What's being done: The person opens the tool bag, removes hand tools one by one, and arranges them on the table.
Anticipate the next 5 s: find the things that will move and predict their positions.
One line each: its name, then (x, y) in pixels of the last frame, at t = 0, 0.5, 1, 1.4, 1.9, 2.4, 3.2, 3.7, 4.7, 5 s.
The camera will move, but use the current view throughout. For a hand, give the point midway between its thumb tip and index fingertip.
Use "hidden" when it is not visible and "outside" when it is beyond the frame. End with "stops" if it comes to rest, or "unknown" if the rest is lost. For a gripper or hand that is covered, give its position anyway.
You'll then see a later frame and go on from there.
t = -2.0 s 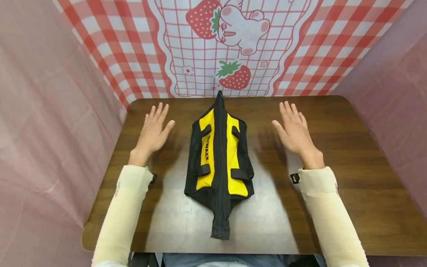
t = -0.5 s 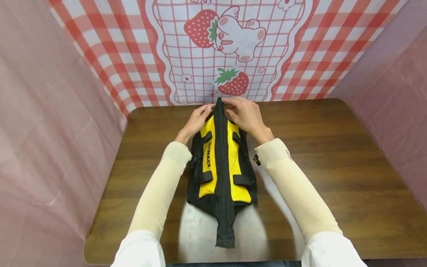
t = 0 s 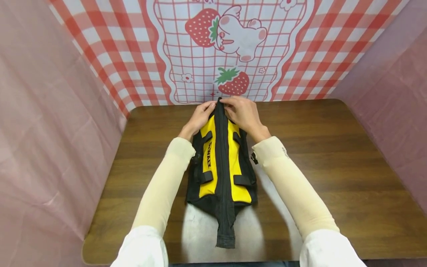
right hand: (226, 104) (226, 102) (226, 101) (225, 102) (222, 107) (223, 115) (225, 137) (226, 155) (222, 204) (223, 221)

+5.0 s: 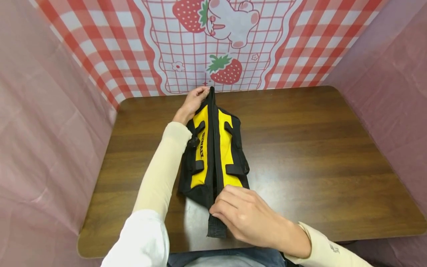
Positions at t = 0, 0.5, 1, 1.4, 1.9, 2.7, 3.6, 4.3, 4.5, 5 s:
left hand: (214, 91) (214, 91) (213, 90) (207, 92) (200, 104) (213, 96) (212, 98) (209, 100) (210, 98) (203, 95)
right hand: (216, 212) (215, 226) (213, 225) (217, 197) (238, 135) (222, 152) (222, 158) (226, 158) (228, 158) (235, 157)

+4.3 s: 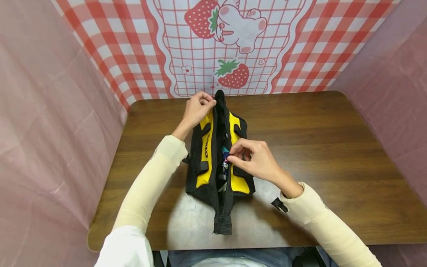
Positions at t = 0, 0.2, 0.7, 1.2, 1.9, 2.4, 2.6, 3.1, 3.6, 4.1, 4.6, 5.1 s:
left hand: (217, 102) (218, 101) (211, 98) (203, 96) (203, 97) (206, 98) (208, 102) (206, 121) (203, 132) (194, 134) stops
right hand: (233, 157) (235, 158) (242, 157) (257, 154) (257, 154) (253, 155) (254, 154) (253, 154) (252, 154) (258, 154) (251, 153) (241, 122)

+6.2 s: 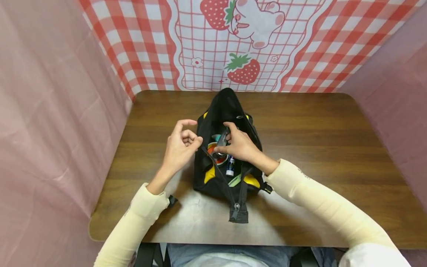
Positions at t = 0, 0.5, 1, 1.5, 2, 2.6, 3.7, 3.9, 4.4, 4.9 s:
silver utility knife: (222, 141) (223, 143) (222, 143) (223, 142) (222, 138) (222, 134) (245, 121) (257, 113) (290, 103) (297, 105)
right hand: (223, 135) (221, 140) (222, 142) (225, 142) (227, 140) (228, 134) (253, 125) (267, 117) (297, 105) (302, 112)

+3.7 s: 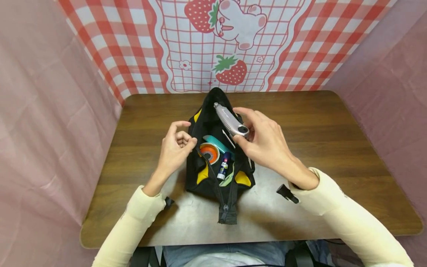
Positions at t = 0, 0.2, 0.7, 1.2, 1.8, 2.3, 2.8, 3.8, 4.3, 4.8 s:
silver utility knife: (230, 120) (243, 112) (274, 101) (282, 103) (275, 122) (269, 129) (269, 133) (267, 135) (241, 130) (241, 130)
right hand: (239, 123) (252, 115) (280, 103) (286, 109) (279, 125) (274, 133) (274, 140) (273, 144) (261, 116) (228, 110)

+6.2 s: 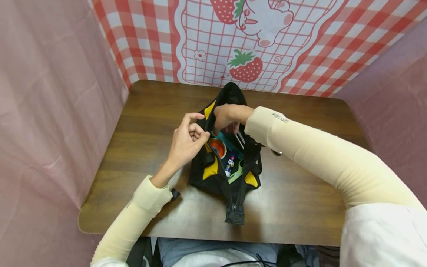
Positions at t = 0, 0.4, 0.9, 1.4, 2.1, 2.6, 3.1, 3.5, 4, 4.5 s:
white tape roll with yellow core: (217, 149) (217, 149) (217, 149) (216, 148) (216, 149) (218, 146) (224, 139) (226, 132) (236, 126) (267, 112)
left hand: (210, 126) (209, 125) (206, 126) (203, 126) (202, 126) (205, 126) stops
right hand: (221, 132) (223, 138) (224, 140) (222, 139) (223, 140) (229, 132) (234, 126) (238, 118) (248, 111) (281, 102)

